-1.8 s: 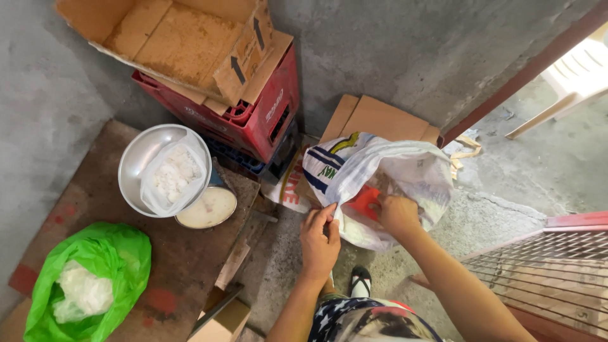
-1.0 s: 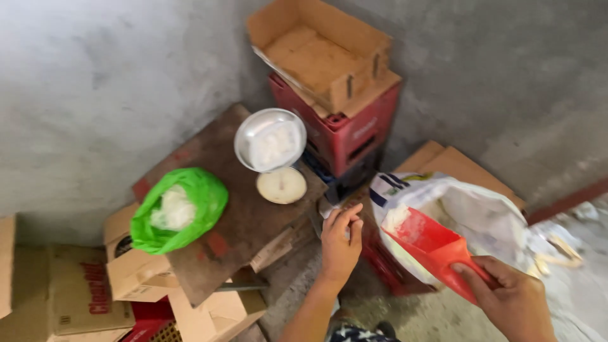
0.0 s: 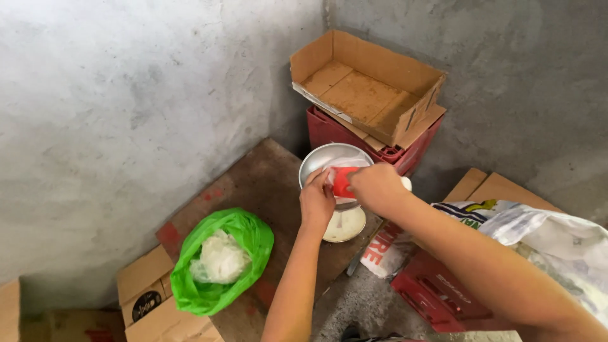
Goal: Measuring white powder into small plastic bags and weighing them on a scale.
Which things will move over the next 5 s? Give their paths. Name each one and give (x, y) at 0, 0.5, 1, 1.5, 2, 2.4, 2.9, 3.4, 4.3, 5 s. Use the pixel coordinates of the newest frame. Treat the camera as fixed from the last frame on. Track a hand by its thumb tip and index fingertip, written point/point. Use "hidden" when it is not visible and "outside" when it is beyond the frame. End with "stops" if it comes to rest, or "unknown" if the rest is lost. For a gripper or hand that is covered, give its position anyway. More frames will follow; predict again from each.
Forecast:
red plastic scoop: (346, 181) (352, 171) (398, 184) (588, 256) (514, 265) (500, 258) (496, 260) (497, 279) (526, 277) (496, 244)
left hand: (324, 185)/(327, 169) (325, 189)/(328, 172) (348, 201)/(347, 185) (488, 249)/(489, 233) (496, 265)/(500, 242) (484, 259)/(492, 239) (476, 256)/(483, 236) (475, 254)/(484, 235) (486, 258)/(493, 237) (420, 238)/(419, 222)
right hand: (352, 192)/(362, 188) (367, 177)/(370, 178) (416, 196)/(430, 190) outside (534, 271)/(537, 268) (509, 260)/(521, 265) (505, 268)/(519, 273) (509, 277)/(520, 279) (552, 287)/(560, 287) (537, 259)/(541, 249)

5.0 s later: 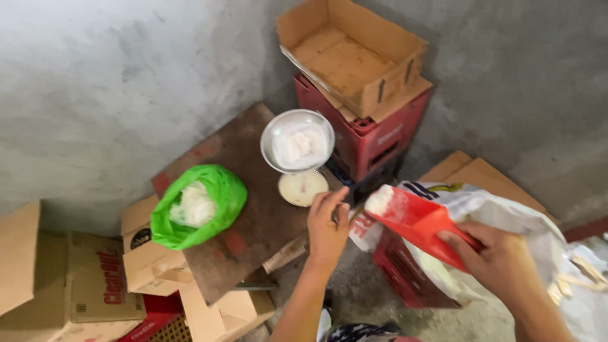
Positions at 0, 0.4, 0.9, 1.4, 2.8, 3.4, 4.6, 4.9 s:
red plastic scoop: (418, 219) (326, 149) (319, 144) (406, 199) (449, 253) hidden hidden hidden
small plastic bag of white powder: (300, 145) (301, 144) (296, 141) (294, 140) (298, 147) (286, 104) (317, 139) (318, 146)
left hand: (344, 205)/(344, 190) (291, 164)/(287, 145) (289, 161)/(289, 144) (355, 208)/(357, 190) (283, 163)/(294, 154) (265, 87)/(269, 79) (322, 139)/(322, 136) (321, 137)/(319, 137)
right hand: (445, 236)/(456, 229) (332, 155)/(348, 154) (322, 152)/(339, 155) (419, 212)/(433, 213) (324, 151)/(319, 139) (336, 59)/(331, 52) (321, 127)/(284, 118) (343, 129)/(340, 135)

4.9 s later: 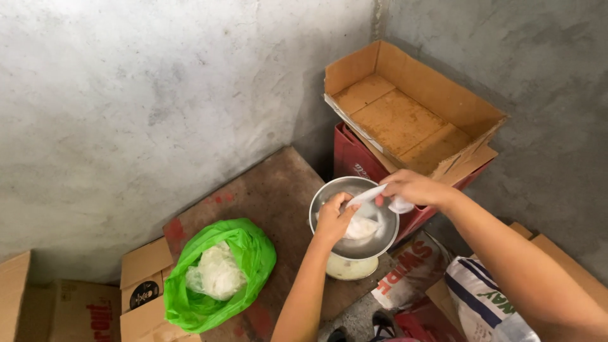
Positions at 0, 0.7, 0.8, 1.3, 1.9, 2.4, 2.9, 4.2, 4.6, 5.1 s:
small plastic bag of white powder: (359, 223) (363, 225) (363, 223) (362, 224) (361, 225) (365, 222) (370, 256) (361, 222) (356, 225) (359, 230)
left hand: (358, 205)/(354, 203) (359, 202)/(359, 205) (358, 202)/(360, 206) (356, 201)/(356, 206) (360, 205)/(358, 207) (361, 205)/(359, 203) (364, 223)/(369, 221) (355, 211)/(352, 211) (353, 204)/(352, 206) (353, 211)/(354, 208)
right hand: (386, 199)/(379, 202) (371, 221)/(373, 215) (376, 215)/(373, 217) (375, 220)/(369, 213) (392, 206)/(390, 203) (405, 231)/(401, 240) (375, 190)/(370, 189) (364, 212)/(365, 209) (360, 211)/(361, 207) (368, 200)/(367, 199)

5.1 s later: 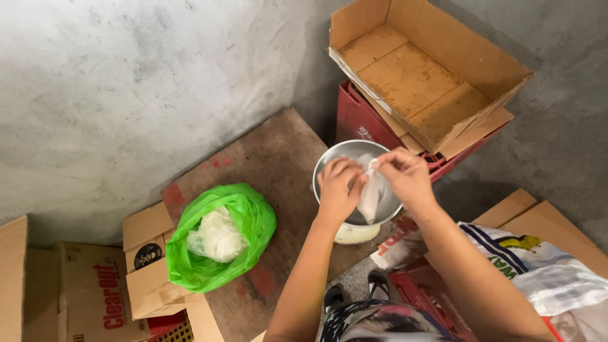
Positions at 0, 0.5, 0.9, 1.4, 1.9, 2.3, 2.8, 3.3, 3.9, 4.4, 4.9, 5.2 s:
small plastic bag of white powder: (370, 195) (371, 185) (365, 187) (334, 194) (208, 325) outside outside outside (10, 341) outside hidden hidden
left hand: (362, 176)/(363, 173) (359, 189)/(353, 179) (354, 194)/(350, 177) (322, 210)/(317, 210) outside outside outside outside outside outside outside outside/(64, 327)
right hand: (378, 165)/(377, 164) (382, 165)/(383, 161) (376, 201)/(374, 178) (350, 180)/(349, 171) (229, 290)/(224, 285) outside outside outside (34, 335)/(31, 332) outside (38, 341)/(45, 329) (97, 341)/(108, 333)

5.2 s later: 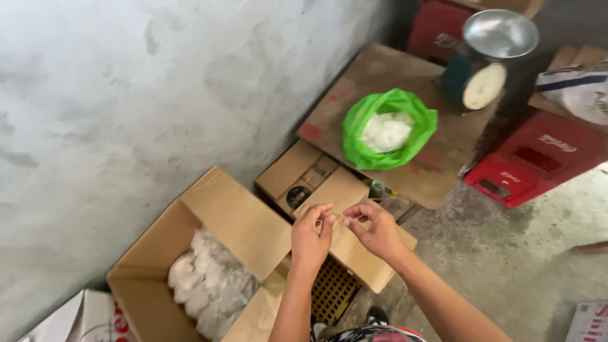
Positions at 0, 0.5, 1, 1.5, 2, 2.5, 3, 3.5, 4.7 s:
small empty clear plastic bag: hidden hidden hidden hidden (366, 145) (428, 133) (508, 183) (605, 214) (581, 206)
left hand: (332, 217)/(331, 205) (370, 199)/(369, 190) (374, 165)/(375, 159) (345, 162)/(347, 157) (356, 147)/(351, 146) (416, 125)/(408, 127) (481, 159)/(479, 164) (586, 194)/(578, 193) (558, 193)/(560, 188)
right hand: (347, 220)/(349, 213) (380, 205)/(382, 200) (384, 180)/(388, 176) (362, 190)/(359, 181) (365, 174)/(367, 164) (442, 152)/(438, 150) (536, 191)/(530, 187) outside/(605, 217) (594, 219)/(584, 217)

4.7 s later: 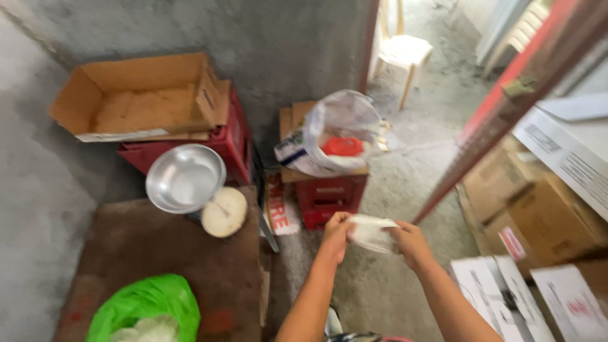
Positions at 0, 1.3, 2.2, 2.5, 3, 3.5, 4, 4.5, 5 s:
red plastic scoop: (342, 146) (342, 146) (342, 146) (342, 146) (342, 146) (342, 146) (352, 166) (339, 141) (334, 151)
small empty clear plastic bag: (371, 234) (291, 164) (213, 168) (198, 163) (213, 173) (211, 192) stops
left hand: (354, 227)/(353, 220) (277, 180)/(276, 165) (201, 186)/(192, 173) (200, 186)/(185, 173) (222, 190)/(203, 175) (252, 160)/(237, 152) (341, 141)/(324, 133) (317, 139)/(310, 138) (315, 141)/(309, 140)
right hand: (389, 228)/(384, 228) (304, 150)/(297, 146) (229, 155)/(206, 146) (223, 160)/(199, 151) (234, 161)/(233, 162) (294, 146)/(285, 140) (357, 163)/(355, 148) (350, 138)/(351, 140) (341, 149)/(347, 145)

